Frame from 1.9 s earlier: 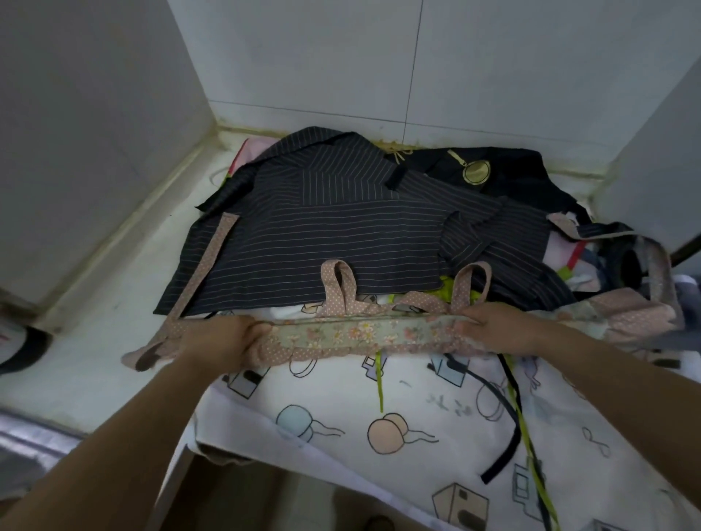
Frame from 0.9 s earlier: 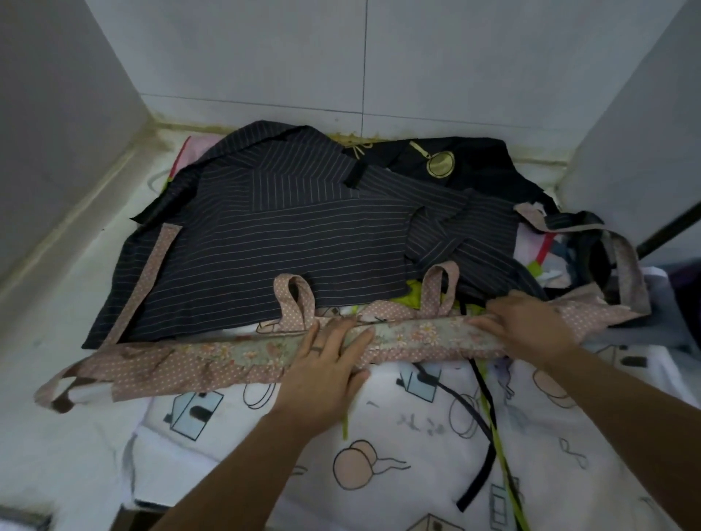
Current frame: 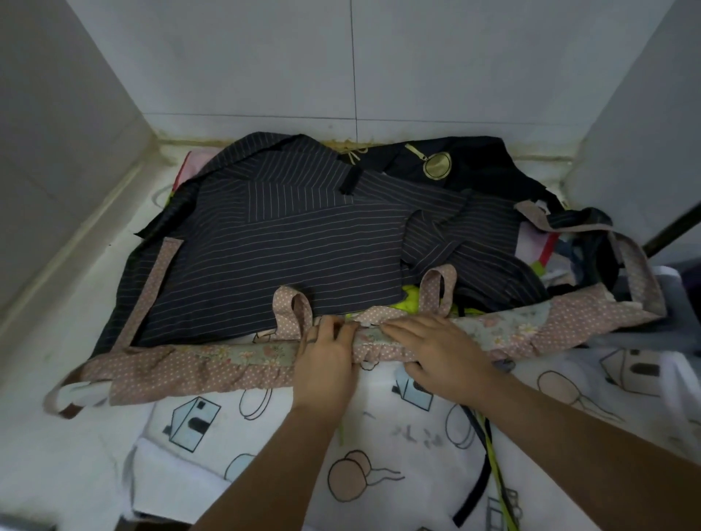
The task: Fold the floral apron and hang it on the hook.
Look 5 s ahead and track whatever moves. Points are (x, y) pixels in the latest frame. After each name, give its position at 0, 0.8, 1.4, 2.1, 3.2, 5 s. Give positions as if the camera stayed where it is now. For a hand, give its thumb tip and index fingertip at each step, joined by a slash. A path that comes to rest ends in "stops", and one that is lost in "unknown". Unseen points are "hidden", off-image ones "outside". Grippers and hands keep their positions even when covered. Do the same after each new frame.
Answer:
pink polka-dot floral apron: (367, 346) (380, 86) outside outside outside (641, 162)
left hand: (348, 352)/(354, 316) outside unknown
right hand: (408, 358)/(385, 327) (437, 5)/outside unknown

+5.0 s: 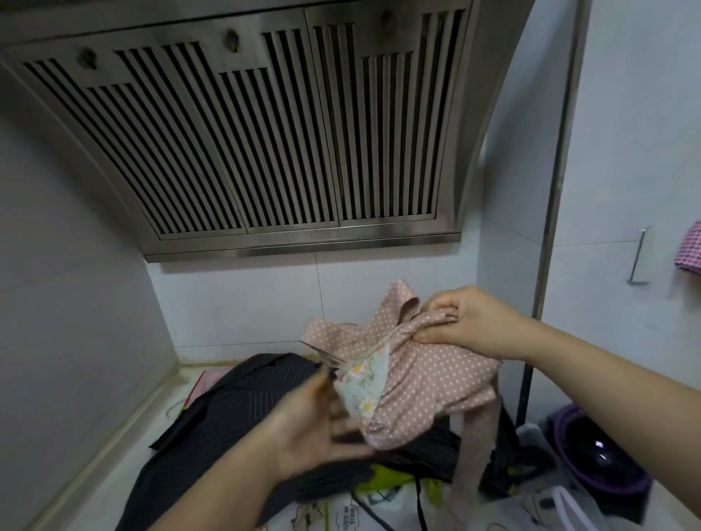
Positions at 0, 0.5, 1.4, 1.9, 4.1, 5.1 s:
pink polka-dot floral apron: (411, 378) (397, 406) (398, 402) (405, 403) (312, 349) (370, 354)
left hand: (337, 370)/(367, 384) (342, 319)/(350, 337) (346, 337)/(348, 352) (284, 323)/(277, 313) (314, 330)/(325, 321) (377, 339)/(327, 256)
right hand: (411, 338)/(418, 332) (387, 372)/(398, 360) (400, 370)/(403, 358) (397, 372)/(401, 362) (385, 344)/(404, 374) (368, 354)/(356, 321)

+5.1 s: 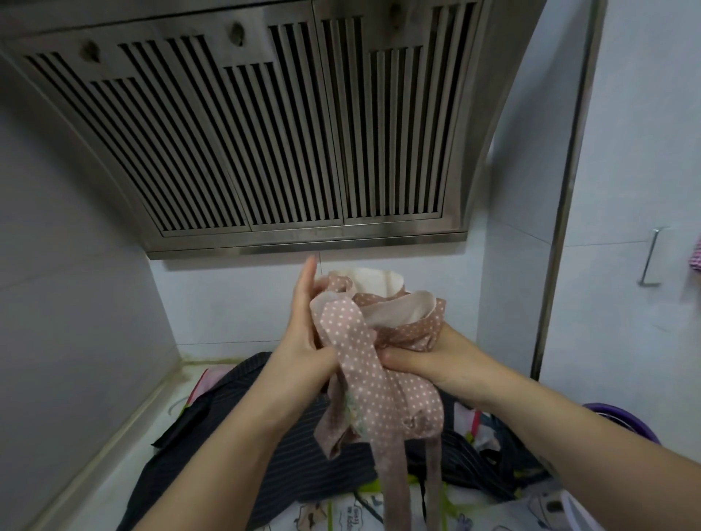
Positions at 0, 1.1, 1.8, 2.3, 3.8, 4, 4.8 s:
pink polka-dot floral apron: (378, 356) (406, 332) (392, 355) (383, 401) (378, 359) (381, 356) (363, 506)
left hand: (387, 341)/(334, 255) (365, 334)/(371, 312) (364, 343)/(387, 345) (361, 404)/(380, 409) unknown
right hand: (375, 356)/(363, 321) (400, 319)/(395, 327) (384, 340)/(364, 333) (371, 383)/(356, 369) (377, 360)/(349, 337) (371, 340)/(354, 325) (341, 481)/(338, 466)

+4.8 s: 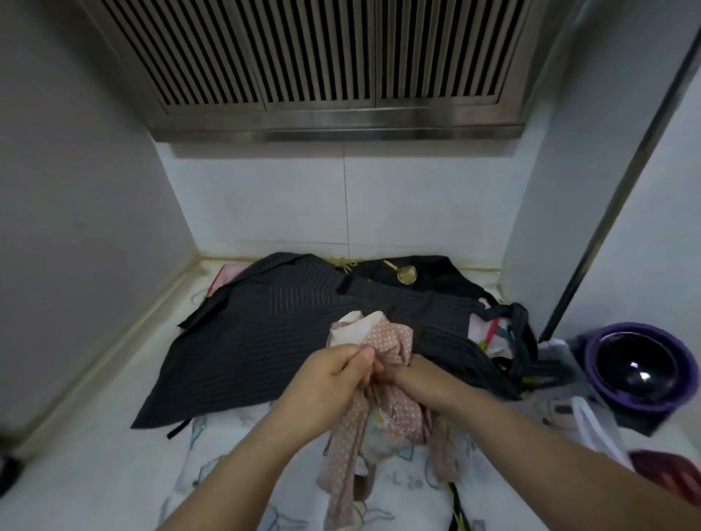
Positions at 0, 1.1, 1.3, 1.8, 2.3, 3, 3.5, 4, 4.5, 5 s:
pink polka-dot floral apron: (381, 389) (403, 442) (405, 438) (406, 440) (398, 441) (406, 435) (410, 432) (404, 433) stops
left hand: (370, 344)/(367, 382) (421, 440)/(413, 409) (419, 430)/(419, 429) (407, 409)/(409, 427) (405, 408)/(423, 420) (426, 460)/(447, 453) (438, 465)/(449, 477) (415, 468)/(430, 456) (401, 459)/(428, 446) (404, 448)/(423, 434)
right hand: (360, 365)/(356, 353) (406, 432)/(431, 448) (395, 399)/(397, 423) (447, 428)/(442, 419) (405, 455)/(398, 449) (432, 432)/(422, 438) (415, 422)/(407, 422) (425, 412)/(422, 417) (424, 396)/(433, 414) (459, 394)/(466, 398)

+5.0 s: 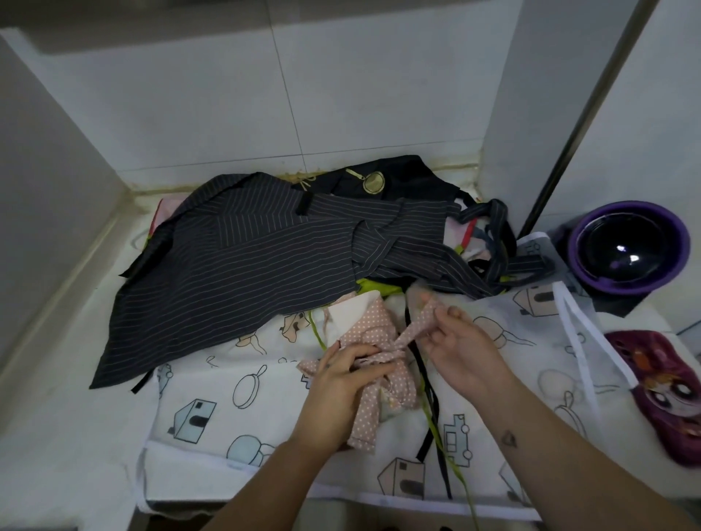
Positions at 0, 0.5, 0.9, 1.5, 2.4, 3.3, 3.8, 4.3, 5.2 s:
pink polka-dot floral apron: (375, 354) (376, 359) (379, 363) (386, 365) (390, 367) (389, 371) (393, 371) (395, 371) (385, 387)
left hand: (377, 371)/(395, 355) (317, 343)/(340, 357) (317, 345)/(341, 360) (411, 364)/(407, 340) (397, 335)/(393, 342) (382, 360)/(381, 341) (398, 382)/(390, 363) (391, 363)/(377, 363) (328, 401)/(332, 351)
right hand: (432, 309)/(439, 312) (400, 362)/(422, 356) (408, 364)/(429, 356) (405, 310)/(397, 341) (423, 366)/(424, 365) (394, 363)/(394, 374) (392, 365)/(385, 377) (410, 367)/(406, 357) (402, 355)/(401, 332)

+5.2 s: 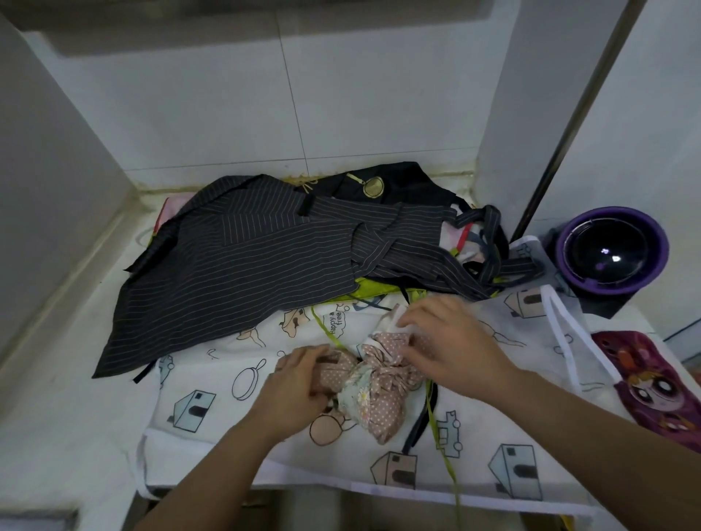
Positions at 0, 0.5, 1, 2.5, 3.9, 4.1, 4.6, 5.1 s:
pink polka-dot floral apron: (380, 378) (374, 389) (354, 301) hidden outside outside outside outside
left hand: (325, 392)/(330, 345) (332, 350)/(334, 331) (369, 245)/(377, 216) unknown
right hand: (398, 344)/(397, 324) (338, 358)/(351, 342) (375, 235)/(358, 249) unknown

